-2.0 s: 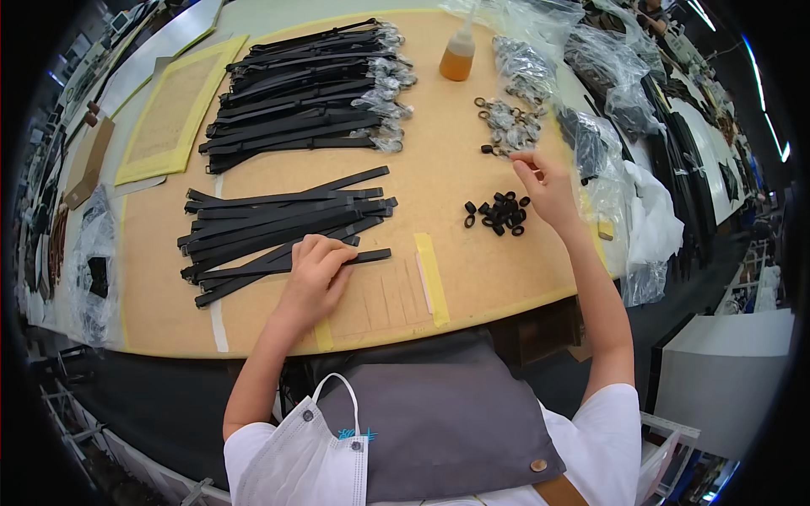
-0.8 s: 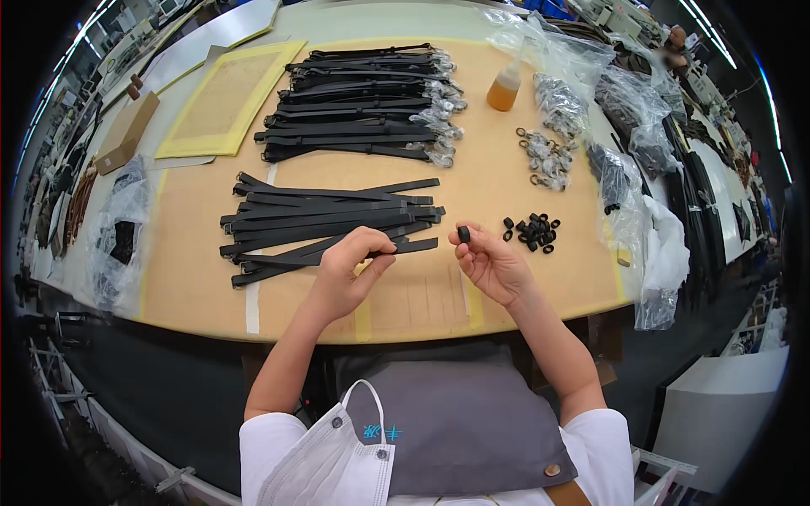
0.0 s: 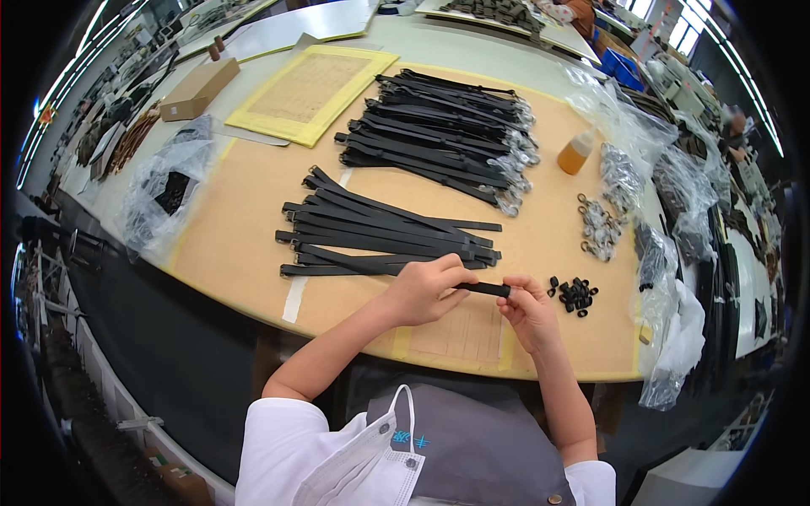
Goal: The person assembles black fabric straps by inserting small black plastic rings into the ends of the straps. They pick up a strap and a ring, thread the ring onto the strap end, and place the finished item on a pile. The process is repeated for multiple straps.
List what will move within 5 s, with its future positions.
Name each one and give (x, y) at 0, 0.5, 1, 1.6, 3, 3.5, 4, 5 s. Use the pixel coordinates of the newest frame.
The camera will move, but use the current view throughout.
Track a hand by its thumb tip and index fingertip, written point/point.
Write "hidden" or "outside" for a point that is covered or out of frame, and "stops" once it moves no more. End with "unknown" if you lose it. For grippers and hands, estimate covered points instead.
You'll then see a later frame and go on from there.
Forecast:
black strap with buckle: (395, 272) (402, 272) (407, 268) (399, 276) (381, 290) (396, 295) (399, 294) (395, 288)
small black ring: (505, 291) (518, 281) (512, 269) (485, 280) (486, 287) (483, 294) hidden hidden
plastic-wrapped metal clasp: hidden hidden hidden hidden hidden hidden (592, 233) (549, 230)
left hand: (466, 294)/(471, 281) (471, 296)/(476, 285) (471, 284)/(473, 273) (470, 291)/(482, 272) (450, 294)/(450, 280) (456, 303)/(472, 288) (464, 305)/(469, 288) (463, 294)/(468, 276)
right hand: (512, 291)/(506, 277) (527, 274)/(528, 270) (527, 276)/(526, 267) (478, 286)/(490, 273) (483, 299)/(483, 284) (485, 292)/(483, 286) (579, 226)/(587, 222) (549, 223)/(541, 223)

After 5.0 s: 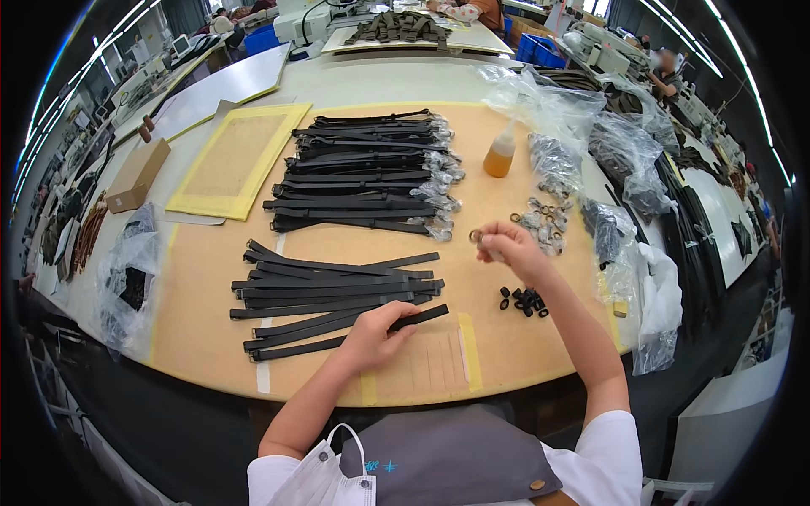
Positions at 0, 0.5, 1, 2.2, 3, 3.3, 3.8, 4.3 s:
small black ring: hidden hidden (404, 339) hidden (427, 337) stops
plastic-wrapped metal clasp: (487, 244) (452, 323) (438, 341) (471, 327) (457, 338) (456, 339) stops
left hand: (415, 330)/(416, 312) (422, 335)/(422, 320) (427, 346)/(425, 332) (432, 338)/(434, 331) (440, 343)/(441, 328) stops
right hand: (485, 238)/(478, 239) (459, 315)/(452, 310) (455, 331)/(444, 324) (488, 318)/(482, 308) (466, 330)/(459, 322) (463, 331)/(456, 323) stops

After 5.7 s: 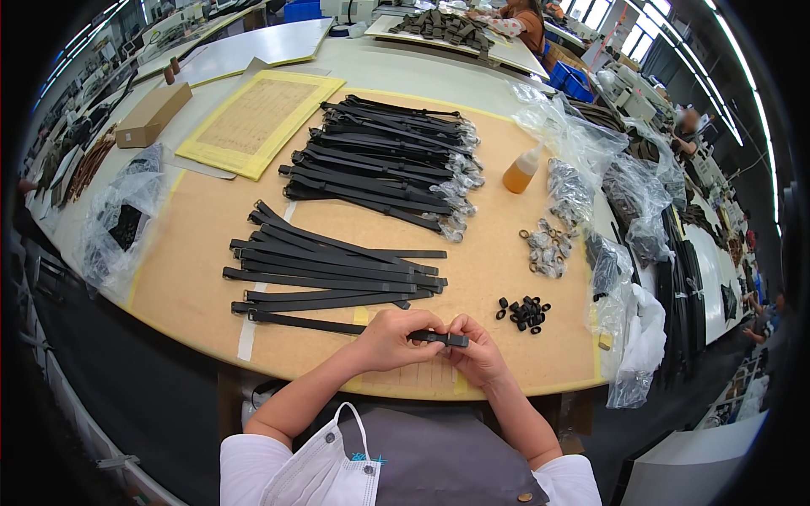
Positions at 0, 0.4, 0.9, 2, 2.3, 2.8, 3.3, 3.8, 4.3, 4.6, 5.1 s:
black strap with buckle: (358, 330) (358, 330) (357, 330) (346, 341) (346, 342) (346, 344) (345, 344) (351, 346) (345, 350) (345, 351) (350, 343)
left hand: (439, 347)/(440, 332) (435, 346)/(438, 334) (434, 352)/(439, 341) (424, 354)/(425, 341) (426, 354)/(426, 341) (426, 354)/(427, 341) (423, 364)/(426, 350) (422, 371)/(427, 361) (426, 378)/(420, 364) (420, 379)/(423, 360) (429, 363)/(429, 350)
right hand: (458, 337)/(454, 332) (461, 337)/(452, 335) (454, 339)/(440, 338) (439, 344)/(440, 352) (438, 346)/(439, 352) (438, 346)/(439, 353) (431, 355)/(433, 361) (431, 367)/(432, 375) (426, 364)/(437, 378) (423, 366)/(433, 378) (455, 357)/(440, 369)

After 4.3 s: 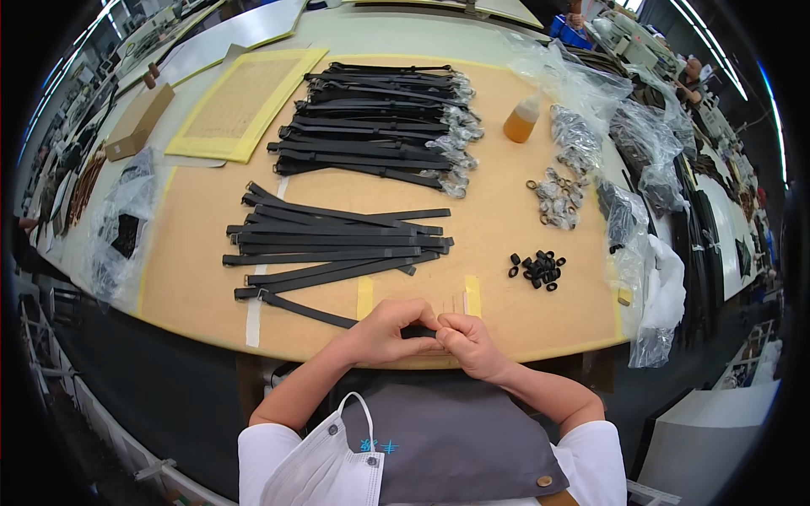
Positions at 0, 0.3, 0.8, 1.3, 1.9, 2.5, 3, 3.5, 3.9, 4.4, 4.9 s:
black strap with buckle: (351, 324) (350, 325) (353, 316) (358, 316) (361, 319) (354, 323) (353, 324) (354, 325) (355, 325) (360, 331) (365, 333)
plastic-wrapped metal clasp: hidden hidden (462, 322) (460, 329) (472, 326) (453, 329) (452, 329) (453, 333) (453, 336) (468, 344) (457, 342)
left hand: (438, 347)/(431, 331) (432, 347)/(433, 327) (440, 331)/(438, 316) (449, 336)/(457, 318) (453, 343)/(464, 323) (440, 339)/(442, 320) (438, 337)/(441, 322) (439, 338)/(450, 321) (432, 339)/(441, 322) (443, 353)/(432, 357) (432, 352)/(416, 356)
right hand: (438, 331)/(450, 345) (434, 334)/(446, 346) (467, 323)/(452, 336) (464, 324)/(451, 332) (469, 334)/(453, 331) (452, 329)/(458, 335) (451, 328)/(458, 336) (448, 331)/(450, 337) (443, 340)/(442, 339) (450, 358)/(456, 354) (436, 354)/(435, 356)

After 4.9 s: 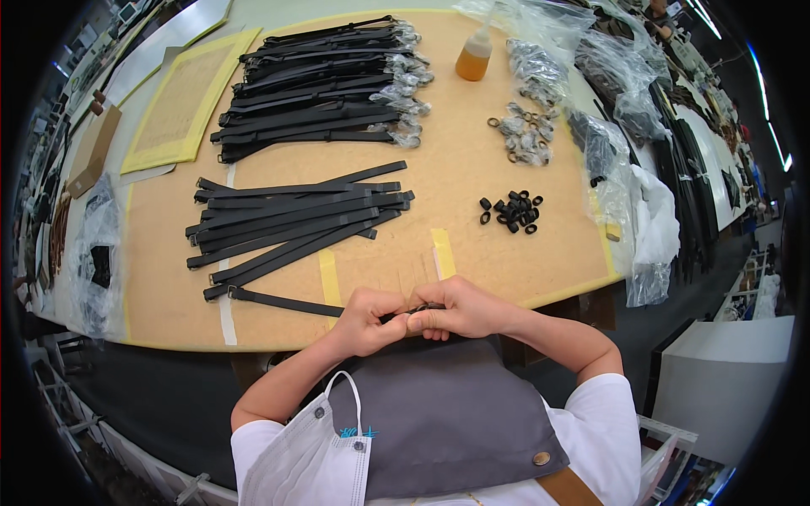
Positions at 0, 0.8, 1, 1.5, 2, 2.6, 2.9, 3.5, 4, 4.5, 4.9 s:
black strap with buckle: (334, 311) (326, 289) (311, 300) (128, 247) (151, 263) stops
black strap with buckle: hidden hidden hidden hidden hidden (303, 193) (270, 149) (329, 284) (328, 275) (334, 269) (335, 273)
small black ring: hidden hidden hidden hidden hidden hidden hidden hidden (486, 197) (438, 239) (423, 255)
plastic-wrapped metal clasp: (428, 307) (438, 287) (411, 287) (154, 191) (162, 186) stops
plastic-wrapped metal clasp: hidden hidden hidden hidden hidden hidden (512, 123) (492, 135) (486, 161) stops
left hand: (407, 321)/(391, 327) (386, 301)/(379, 285) (328, 305)/(324, 292) (133, 235)/(133, 228) (187, 209)/(186, 205) (329, 193)/(327, 183) (285, 152)/(283, 144) (390, 272)/(392, 251) (392, 269)/(394, 251) (403, 259)/(408, 239) (415, 273)/(412, 249)
right hand: (410, 322)/(412, 323) (426, 290)/(435, 296) (401, 287)/(401, 284) outside (372, 262)/(361, 249) (378, 241)/(368, 210) (389, 235)/(381, 211) (490, 137)/(484, 129) (487, 202)/(490, 195) (442, 245)/(435, 228) (479, 164)/(482, 155)

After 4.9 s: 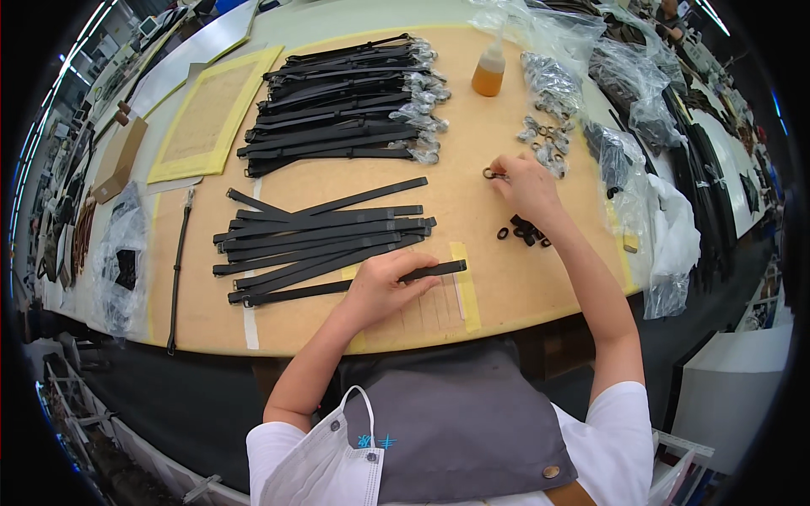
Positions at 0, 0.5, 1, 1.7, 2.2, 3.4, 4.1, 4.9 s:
black strap with buckle: (357, 283) (348, 275) (344, 287) (344, 305) (337, 309) (334, 316) (346, 318) (170, 285)
small black ring: (442, 268) (425, 239) (404, 273) hidden hidden hidden hidden hidden
plastic-wrapped metal clasp: (499, 175) (460, 228) (438, 272) (445, 299) (438, 301) (440, 313) (265, 249) (181, 210)
left hand: (434, 286)/(432, 262) (411, 255)/(410, 238) (425, 279)/(425, 263) (429, 310)/(426, 292) (425, 311)/(418, 294) (425, 322)/(426, 306) (421, 329)/(411, 332) (168, 222)/(168, 225)
right hand: (497, 179)/(500, 170) (461, 237)/(456, 217) (454, 264)/(442, 254) (434, 300)/(435, 303) (433, 298)/(438, 304) (438, 319)/(439, 315) (423, 327)/(426, 335) (436, 244)/(436, 238)

